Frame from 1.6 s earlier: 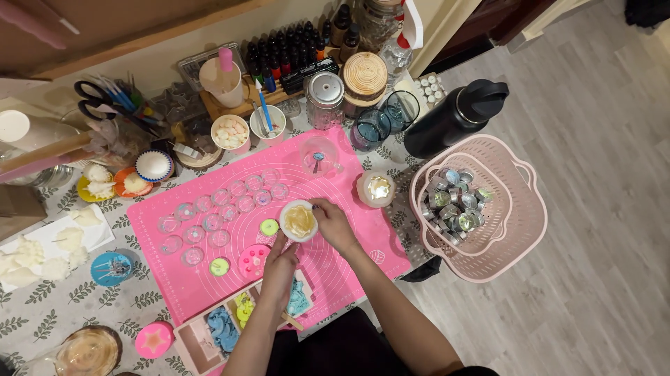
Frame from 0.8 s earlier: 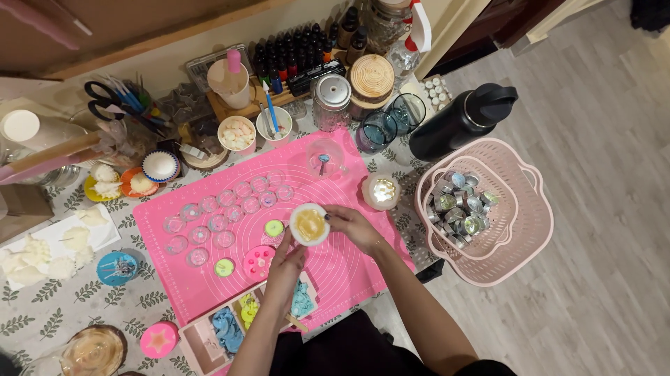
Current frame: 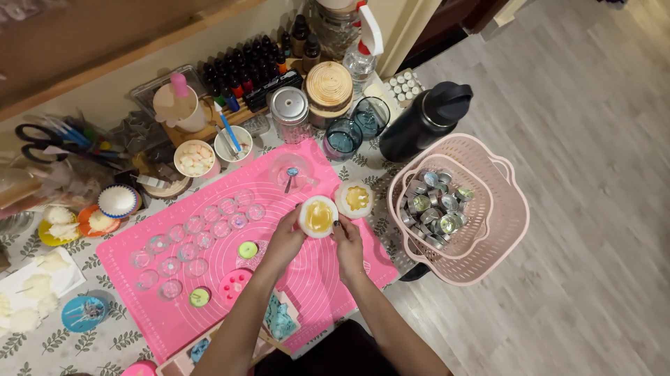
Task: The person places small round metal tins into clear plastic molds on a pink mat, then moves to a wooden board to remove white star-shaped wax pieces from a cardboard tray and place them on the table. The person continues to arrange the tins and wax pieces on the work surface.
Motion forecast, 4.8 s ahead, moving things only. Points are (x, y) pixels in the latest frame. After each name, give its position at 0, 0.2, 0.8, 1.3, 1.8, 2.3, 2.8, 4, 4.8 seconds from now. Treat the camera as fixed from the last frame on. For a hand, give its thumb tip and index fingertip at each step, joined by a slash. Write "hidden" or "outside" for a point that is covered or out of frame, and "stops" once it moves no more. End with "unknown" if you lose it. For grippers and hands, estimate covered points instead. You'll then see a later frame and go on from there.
white candle jar with yellow top: (318, 216) (319, 214) (303, 216) stops
round pink star mold: (139, 370) (139, 370) (139, 370) (139, 370) (139, 370) outside (199, 306) (340, 234) (340, 234)
lime green tealight: (199, 297) (199, 297) (199, 297) (199, 297) (199, 297) (199, 297) (199, 297) (186, 290) (429, 193)
lime green tealight: (248, 250) (248, 250) (248, 250) (248, 250) (248, 250) (248, 250) (248, 250) (268, 242) (443, 203)
left hand: (307, 230)/(307, 201) (301, 233)/(302, 204) outside outside outside outside outside (192, 303)/(174, 285) (422, 234)/(409, 188)
right hand: (337, 224)/(338, 215) (343, 222)/(342, 217) (298, 296)/(294, 291) (295, 290)/(289, 291) outside/(145, 365) outside (187, 340)/(187, 292) (261, 258)/(259, 232) (431, 240)/(446, 227)

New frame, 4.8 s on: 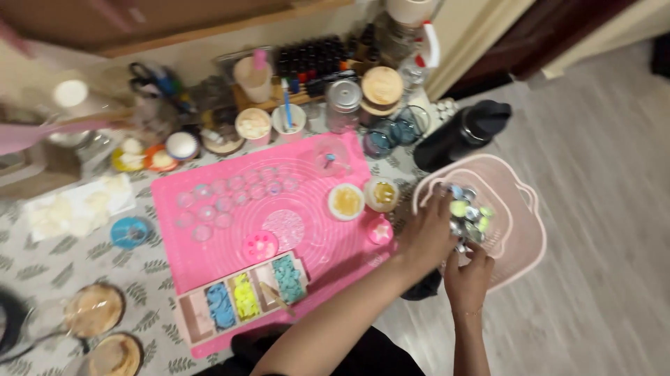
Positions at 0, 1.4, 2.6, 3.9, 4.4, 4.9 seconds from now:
lime green tealight: (459, 209) (449, 189) (449, 189) (449, 189) hidden hidden
left hand: (451, 237)/(446, 193) outside (350, 270)/(327, 238) (518, 202)/(504, 185) (457, 156)/(448, 155) (429, 142)/(420, 141)
right hand: (455, 252)/(470, 243) (119, 315)/(112, 290) (473, 268)/(450, 280) (496, 182)/(486, 180) (488, 142)/(482, 142) (466, 131)/(462, 132)

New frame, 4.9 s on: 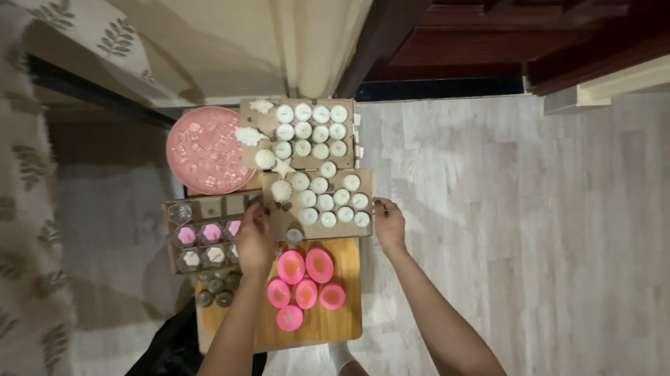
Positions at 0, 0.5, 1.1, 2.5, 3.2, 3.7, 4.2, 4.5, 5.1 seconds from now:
stained cardboard sheet: (318, 204) (317, 202) (318, 209) (314, 231) (327, 263) (277, 283) (237, 260) (240, 247) (250, 244)
stained cardboard sheet with folded edge: (298, 134) (298, 134) (298, 134) (298, 134) (298, 134) (298, 134) (298, 134) (268, 130) (270, 132)
small spiky white wax shell: (261, 106) (261, 106) (261, 106) (261, 106) (261, 106) (261, 106) (261, 106) (231, 103) (236, 106)
long white wax conch shell: (249, 136) (249, 136) (249, 136) (249, 136) (249, 136) (249, 136) (249, 136) (223, 131) (228, 135)
round white wax shell: (265, 159) (265, 159) (265, 159) (265, 159) (265, 159) (265, 159) (265, 159) (240, 153) (244, 156)
white wax starfish: (283, 167) (283, 167) (283, 167) (283, 167) (283, 167) (283, 167) (283, 167) (264, 165) (275, 174)
round white wax shell: (281, 190) (282, 192) (283, 203) (285, 219) (294, 217) stops
pale mint tealight: (294, 236) (298, 238) (301, 247) (298, 253) (309, 220) stops
white tealight: (285, 114) (285, 114) (285, 114) (285, 114) (285, 114) (285, 114) (285, 114) (255, 112) (254, 113)
left hand: (266, 218)/(258, 206) (268, 223)/(265, 219) (272, 235)/(269, 227) (268, 249)/(264, 240) (277, 276)/(278, 273) (205, 273)/(218, 274) (225, 192)/(224, 184) (237, 178)/(244, 162) (236, 180)/(245, 163)
right hand: (378, 204)/(376, 200) (374, 201)/(373, 200) (375, 209)/(372, 208) (373, 229)/(370, 226) (391, 260)/(390, 258) (390, 200)/(386, 195) (348, 112)/(348, 103) (339, 106)/(339, 103) (343, 109)/(342, 104)

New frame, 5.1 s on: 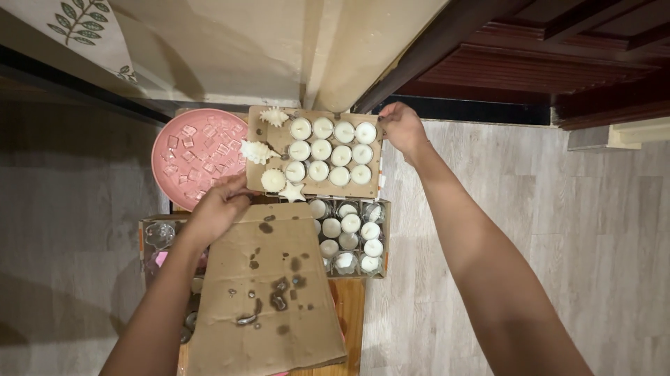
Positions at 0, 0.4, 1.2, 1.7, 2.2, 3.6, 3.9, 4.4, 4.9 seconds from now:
stained cardboard sheet: (267, 289) (268, 288) (254, 286) (261, 287) (272, 288) (269, 313) (268, 345) (298, 296) (308, 274)
stained cardboard sheet with folded edge: (314, 153) (317, 153) (324, 147) (324, 143) (320, 128) (316, 118) (325, 134) (341, 150) (340, 155)
small spiky white wax shell: (274, 116) (281, 116) (287, 114) (284, 116) (284, 146) (273, 161) (273, 161) hidden hidden
long white wax conch shell: (258, 153) (263, 150) (272, 149) (275, 155) (271, 159) (265, 166) stops
round white wax shell: (273, 180) (274, 179) (283, 175) (288, 175) (286, 173) (273, 186) stops
white tealight: (300, 128) (305, 130) (314, 126) (312, 124) (311, 119) (289, 147) (294, 158) hidden hidden
left hand: (246, 200)/(256, 178) (247, 196)/(251, 172) (256, 188)/(241, 147) (262, 186)/(252, 143) (260, 189)/(249, 145) (241, 219)/(220, 169) (271, 247)/(253, 196) (309, 191)/(304, 146) (319, 173)/(300, 141)
right hand: (381, 122)/(380, 116) (382, 131)/(379, 124) (391, 130)/(387, 119) (394, 113)/(392, 106) (401, 103)/(401, 98) (419, 126)/(424, 119) (418, 141)/(415, 130) (428, 159)/(424, 147) (423, 167)/(420, 156)

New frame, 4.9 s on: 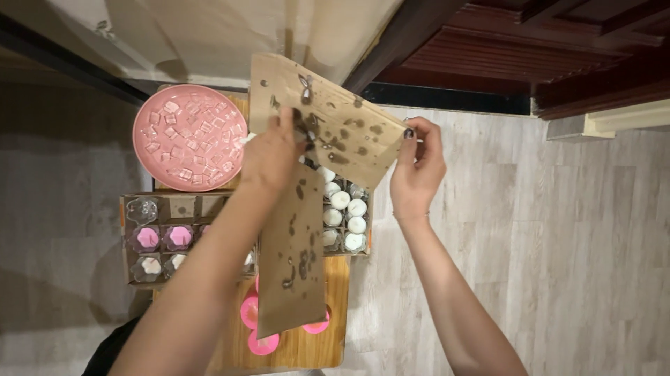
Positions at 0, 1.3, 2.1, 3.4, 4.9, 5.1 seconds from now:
stained cardboard sheet: (291, 249) (306, 254) outside (252, 311) (254, 312) (265, 313)
stained cardboard sheet with folded edge: (325, 119) (367, 118) (252, 240) (166, 213) (186, 213) (212, 207)
small spiky white wax shell: hidden hidden hidden hidden (327, 134) (297, 141)
long white wax conch shell: (248, 139) (248, 139) (248, 139) (248, 139) (318, 121) (279, 149)
left hand: (303, 145)/(282, 111) (303, 152)/(273, 124) (261, 322)/(255, 300) (195, 268)/(203, 273) (207, 262)/(220, 268) (225, 258)/(228, 275)
right hand: (410, 136)/(407, 125) (450, 173)/(453, 163) (374, 227)/(370, 212) (312, 88)/(308, 76) (328, 113)/(325, 111) (302, 156)/(300, 139)

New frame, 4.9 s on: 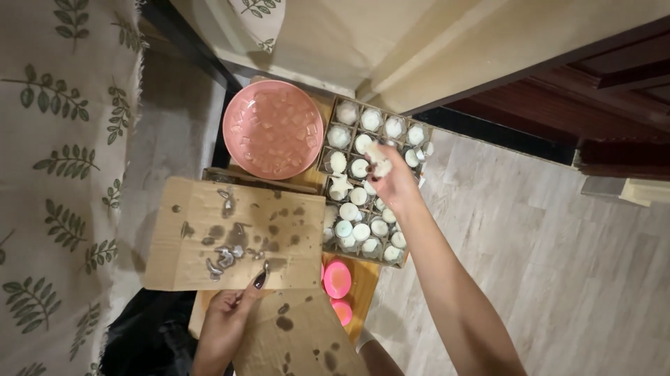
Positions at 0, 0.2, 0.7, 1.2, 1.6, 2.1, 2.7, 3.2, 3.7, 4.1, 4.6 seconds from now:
stained cardboard sheet: (298, 337) (307, 339) (316, 342) (305, 342) (307, 347) (315, 348) (298, 346) (297, 353) (307, 355) (303, 362) (305, 372)
stained cardboard sheet with folded edge: (237, 235) (259, 229) (264, 235) (238, 240) (248, 242) (271, 237) (233, 250) (232, 258) (240, 256) (231, 257) (234, 276)
small spiky white wax shell: (381, 167) (361, 174) (325, 208) (298, 235) (304, 240) (332, 250) (293, 248) (291, 252) (298, 243) (292, 246) (296, 259)
long white wax conch shell: (374, 155) (345, 180) (293, 243) (269, 241) (275, 245) (300, 249) (261, 253) (260, 258) (268, 254) (260, 255) (264, 270)
round white wax shell: (337, 162) (337, 162) (337, 162) (337, 162) (359, 162) (322, 220) (277, 218) (274, 224) (282, 221) (275, 222) (279, 237)
white wax starfish: (341, 185) (341, 185) (341, 185) (341, 185) (341, 185) (344, 182) (347, 179) (353, 177) (296, 263) (290, 265) (295, 280)
left hand: (255, 284)/(265, 290) (270, 281)/(271, 298) (277, 285)/(285, 291) (259, 285)/(268, 285) (263, 288)/(273, 288) (281, 291)/(287, 300) (254, 294)/(266, 295) (253, 297)/(266, 299) (260, 299)/(271, 297) (250, 301)/(263, 300) (257, 322)/(267, 320)
right hand: (377, 146)/(373, 143) (357, 186)/(354, 170) (308, 259)/(304, 237) (358, 180)/(367, 166) (356, 165)/(366, 165) (332, 226)/(334, 203) (347, 191)/(352, 170) (352, 186)/(354, 175) (333, 255)/(335, 239) (334, 235)/(336, 207) (338, 225)/(332, 210)

